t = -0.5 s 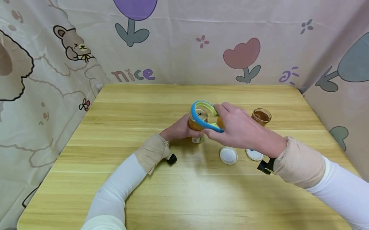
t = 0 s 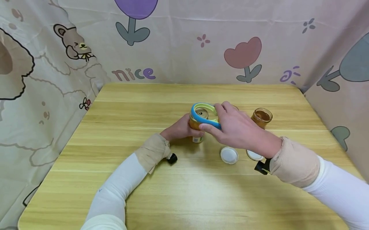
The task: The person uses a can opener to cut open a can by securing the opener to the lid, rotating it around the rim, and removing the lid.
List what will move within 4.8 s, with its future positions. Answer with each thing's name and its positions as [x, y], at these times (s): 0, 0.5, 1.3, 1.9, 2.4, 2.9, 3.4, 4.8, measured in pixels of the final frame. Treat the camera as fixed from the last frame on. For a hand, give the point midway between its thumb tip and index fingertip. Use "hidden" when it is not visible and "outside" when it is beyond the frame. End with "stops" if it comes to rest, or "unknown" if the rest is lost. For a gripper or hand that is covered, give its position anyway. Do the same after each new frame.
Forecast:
blue and yellow jar opener: [217, 124] [211, 123] [210, 124] [211, 124] [211, 123] [212, 124] [219, 120] [219, 168]
gold jar lid with white underside: [201, 114] [199, 114] [199, 114] [199, 115] [199, 115] [198, 117] [205, 113] [205, 153]
right hand: [206, 120] [204, 122] [203, 124] [203, 124] [204, 125] [204, 125] [209, 123] [208, 160]

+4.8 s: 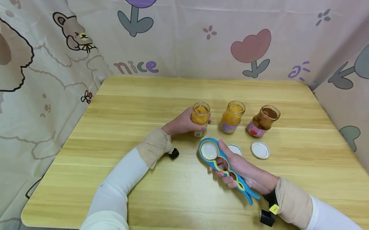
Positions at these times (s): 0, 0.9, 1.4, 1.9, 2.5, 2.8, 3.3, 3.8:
blue and yellow jar opener: [224, 167] [222, 167] [223, 169] [231, 169] [241, 158] [259, 152] [292, 148] [296, 140]
glass jar of yellow fruit: [200, 120] [200, 120] [200, 120] [201, 119] [200, 112] stops
left hand: [205, 123] [205, 122] [205, 123] [206, 120] [205, 111] stops
right hand: [213, 158] [209, 161] [209, 163] [218, 159] [237, 155] [255, 151] [289, 144] [294, 139]

